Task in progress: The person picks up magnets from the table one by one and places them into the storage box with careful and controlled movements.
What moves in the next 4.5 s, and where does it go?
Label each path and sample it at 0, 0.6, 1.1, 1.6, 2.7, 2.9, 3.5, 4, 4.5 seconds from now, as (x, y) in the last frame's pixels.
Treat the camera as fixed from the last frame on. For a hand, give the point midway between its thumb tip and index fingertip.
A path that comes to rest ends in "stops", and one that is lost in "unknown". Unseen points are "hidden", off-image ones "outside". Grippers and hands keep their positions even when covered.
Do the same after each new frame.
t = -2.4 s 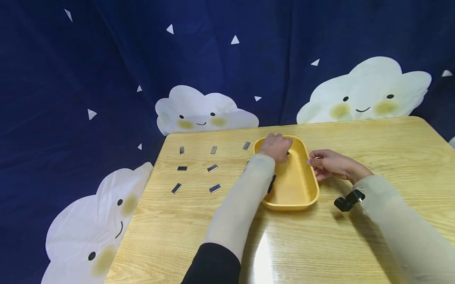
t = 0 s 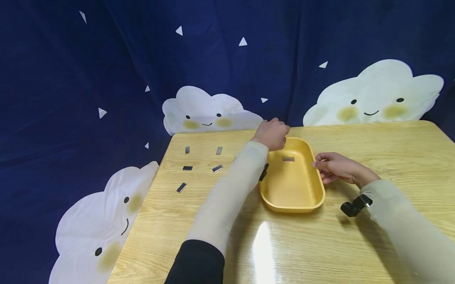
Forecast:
small rectangular silver magnet: (253, 166) (253, 166) (253, 165) (253, 164) (252, 165) (252, 165) (252, 164) (251, 159) (247, 155)
left hand: (286, 137) (247, 147) (254, 164) (253, 166) (251, 167) (251, 167) (252, 167) (250, 163) (245, 156)

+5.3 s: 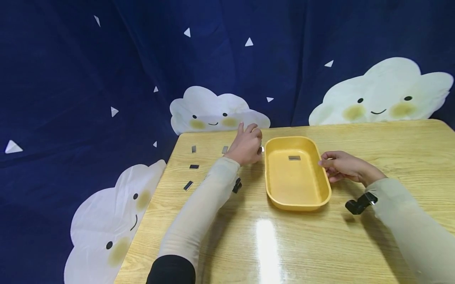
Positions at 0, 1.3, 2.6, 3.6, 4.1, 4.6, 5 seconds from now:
small rectangular silver magnet: (261, 150) (304, 152) (300, 165) (300, 170) stops
left hand: (258, 151) (301, 152) (298, 167) (298, 170) stops

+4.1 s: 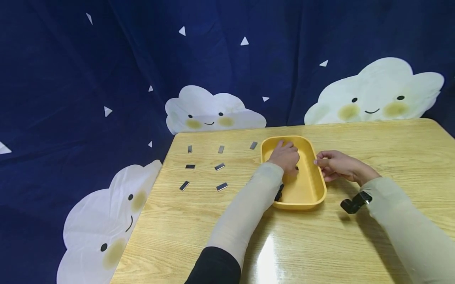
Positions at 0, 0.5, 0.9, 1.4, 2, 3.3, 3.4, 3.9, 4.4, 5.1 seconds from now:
left hand: (296, 170) (297, 170) (297, 171) (295, 163) (289, 150) (251, 148) (249, 148) (258, 148) (258, 149) (256, 152)

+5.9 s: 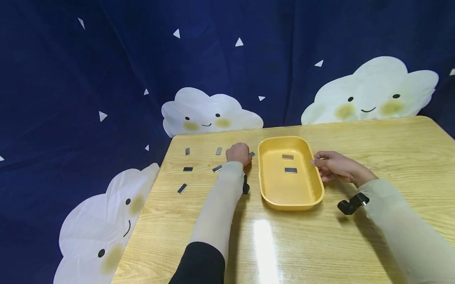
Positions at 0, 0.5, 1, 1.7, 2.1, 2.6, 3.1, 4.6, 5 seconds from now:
small rectangular silver magnet: (252, 155) (253, 155) (253, 156) (252, 152) (252, 148) (252, 147) (257, 145) (301, 153) (300, 158)
left hand: (251, 157) (251, 156) (252, 158) (250, 154) (249, 149) (249, 147) (254, 147) (296, 155) (295, 160)

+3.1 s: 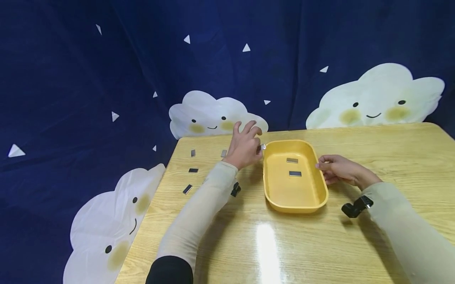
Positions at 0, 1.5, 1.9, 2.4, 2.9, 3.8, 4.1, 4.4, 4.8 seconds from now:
small rectangular silver magnet: (262, 148) (305, 156) (304, 161) (307, 163) (306, 165) (303, 166) stops
left hand: (259, 150) (300, 158) (300, 163) (304, 166) (304, 167) (300, 169) stops

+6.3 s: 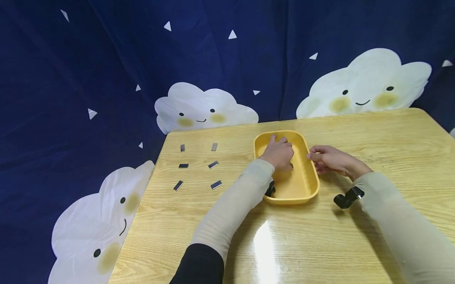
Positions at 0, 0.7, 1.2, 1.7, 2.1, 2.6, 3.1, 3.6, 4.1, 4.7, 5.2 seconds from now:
left hand: (290, 165) (286, 159) (284, 155) (286, 148) (279, 142) (268, 138) (251, 134) (218, 139) (210, 143) (214, 149) (216, 148)

